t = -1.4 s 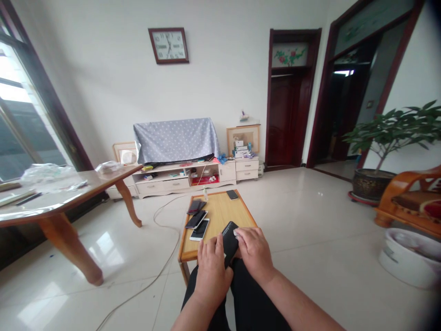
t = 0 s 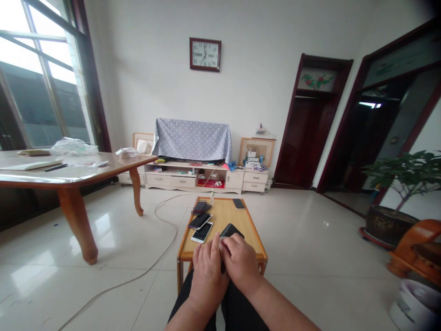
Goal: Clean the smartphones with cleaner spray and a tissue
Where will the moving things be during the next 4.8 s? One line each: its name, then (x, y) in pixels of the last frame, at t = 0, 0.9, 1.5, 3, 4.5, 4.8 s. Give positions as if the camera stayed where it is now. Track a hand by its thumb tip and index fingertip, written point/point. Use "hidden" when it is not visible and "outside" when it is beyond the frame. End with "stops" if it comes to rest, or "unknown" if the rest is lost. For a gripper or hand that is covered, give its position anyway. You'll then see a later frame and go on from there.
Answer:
black smartphone with white label: (227, 240) (226, 253) (225, 247) (221, 247) (224, 245) (225, 242)
small white tissue: (222, 240) (229, 232) (228, 235) (229, 238) (233, 229) (225, 239)
left hand: (218, 265)/(219, 236) (219, 274)/(226, 259) (217, 266)/(221, 243) (217, 265)/(216, 241) (220, 262)/(221, 238) (221, 262)/(221, 238)
right hand: (227, 240)/(226, 244) (232, 232)/(229, 236) (238, 243)/(234, 241) (229, 261)/(219, 246) (232, 246)/(223, 236) (228, 250)/(218, 240)

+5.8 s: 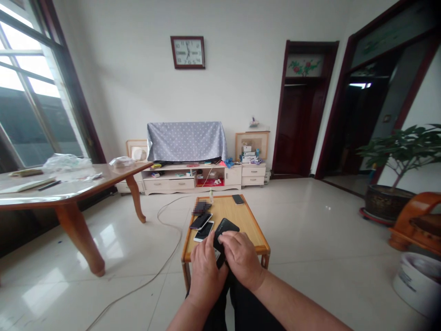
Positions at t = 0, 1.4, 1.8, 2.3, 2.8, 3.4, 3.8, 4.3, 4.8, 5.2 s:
black smartphone with white label: (221, 242) (227, 244) (223, 241) (223, 239) (225, 238) (228, 245) (228, 249) (227, 249) (228, 242) (230, 243)
small white tissue: hidden (231, 219) (232, 223) (232, 226) (227, 244) (234, 224) (231, 229) (230, 226) (240, 228) (237, 223)
left hand: (220, 257)/(213, 233) (220, 262)/(219, 236) (218, 259)/(214, 233) (218, 257)/(214, 232) (220, 257)/(215, 234) (222, 262)/(222, 237) (223, 265)/(224, 240) (224, 264)/(227, 243) (222, 259)/(221, 236) (225, 260)/(225, 237)
right hand: (227, 243)/(219, 239) (232, 222)/(231, 227) (233, 231)/(232, 235) (235, 232)/(232, 233) (231, 240)/(227, 244) (235, 232)/(233, 235) (233, 230)/(231, 232) (232, 230)/(229, 232) (242, 229)/(240, 231) (238, 230)/(236, 233)

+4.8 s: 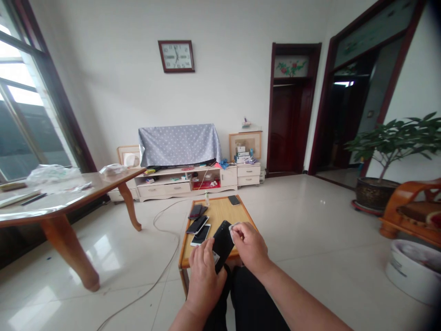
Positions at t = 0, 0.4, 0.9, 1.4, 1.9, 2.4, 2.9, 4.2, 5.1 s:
black smartphone with white label: (222, 246) (223, 247) (221, 244) (220, 241) (225, 249) (227, 256) (224, 241) (225, 242) (228, 246)
small white tissue: (233, 231) (230, 226) (231, 227) (222, 246) (231, 230) (228, 231) (221, 248) hidden (235, 225)
left hand: (216, 264)/(214, 241) (220, 264)/(218, 241) (216, 262)/(212, 238) (216, 261)/(212, 238) (221, 266)/(219, 243) (222, 273)/(223, 247) (217, 265)/(215, 242) (223, 261)/(219, 236) (224, 263)/(220, 239)
right hand: (235, 232)/(233, 234) (231, 233)/(229, 236) (231, 236)/(230, 239) (226, 246)/(226, 251) (230, 239)/(229, 241) (231, 236)/(229, 238) (223, 248)/(222, 252) (232, 237)/(231, 241) (234, 233)/(234, 237)

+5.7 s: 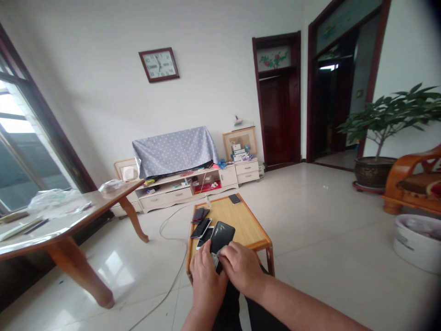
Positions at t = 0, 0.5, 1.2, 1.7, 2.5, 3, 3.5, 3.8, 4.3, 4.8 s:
black smartphone with white label: (220, 245) (219, 246) (217, 246) (222, 251) (218, 248) (217, 247) (220, 255) (225, 257) (223, 246) (223, 245)
small white tissue: (227, 232) (224, 239) (220, 248) (222, 226) (224, 238) (217, 253) (219, 241) (226, 243) (231, 251) (227, 259)
left hand: (220, 262)/(211, 242) (218, 264)/(210, 243) (217, 265)/(208, 244) (220, 268)/(213, 245) (215, 268)/(211, 244) (217, 267)/(211, 245) (217, 273)/(215, 247) (213, 277)/(223, 246) (207, 250)/(202, 232) (229, 265)/(212, 237)
right hand: (226, 248)/(225, 252) (227, 242)/(226, 244) (223, 248)/(221, 252) (224, 234)/(223, 238) (225, 243)/(223, 244) (224, 249)/(221, 250) (222, 245)/(219, 245) (228, 248)/(222, 246) (229, 241)/(231, 246) (228, 249)/(229, 260)

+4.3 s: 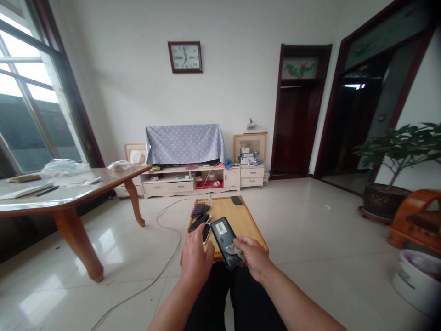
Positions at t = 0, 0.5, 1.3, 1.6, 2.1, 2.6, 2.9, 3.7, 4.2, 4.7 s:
black smartphone with white label: (226, 243) (226, 241) (231, 246) (228, 252) (219, 246) (212, 255) (208, 257) (208, 256) (210, 253) (216, 251)
small white tissue: (234, 248) (229, 256) (231, 249) (231, 245) (221, 243) (211, 242) (206, 242) (212, 235) (218, 235) (219, 226)
left hand: (210, 243)/(208, 225) (229, 263)/(216, 231) (222, 265)/(226, 236) (219, 271)/(222, 239) (213, 268)/(212, 241) (206, 276)/(205, 247) (204, 279)/(203, 248) (201, 281)/(201, 248) (203, 274)/(201, 246) (206, 270)/(207, 244)
right hand: (234, 239)/(233, 244) (232, 246)/(230, 257) (234, 254)/(230, 253) (233, 246)/(233, 248) (221, 245)/(219, 247) (214, 242)/(215, 245) (211, 240)/(210, 240) (214, 233)/(214, 234) (220, 232)/(219, 236) (222, 227)/(221, 231)

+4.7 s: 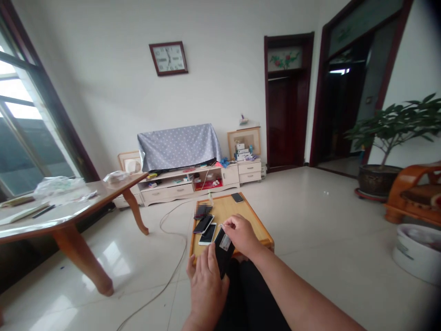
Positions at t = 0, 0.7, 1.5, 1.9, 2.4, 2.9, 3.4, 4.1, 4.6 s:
black smartphone with white label: (223, 251) (220, 252) (209, 253) (207, 252) (203, 247) (202, 249) (206, 247) (211, 251) (214, 252)
small white tissue: (223, 226) (225, 231) (210, 238) (210, 236) (203, 255) (208, 255) (213, 229) (214, 234) (216, 232)
left hand: (216, 270)/(213, 245) (217, 268)/(213, 245) (210, 267)/(201, 245) (209, 265)/(198, 244) (205, 261)/(192, 242) (206, 262)/(193, 244) (209, 262)/(196, 242) (213, 265)/(204, 243) (215, 265)/(207, 243)
right hand: (227, 227)/(226, 231) (227, 235)/(226, 237) (215, 241)/(214, 243) (215, 240)/(215, 241) (212, 249)/(211, 250) (212, 247)/(211, 248) (215, 237)/(214, 237) (215, 243)/(217, 248) (217, 236)/(219, 239)

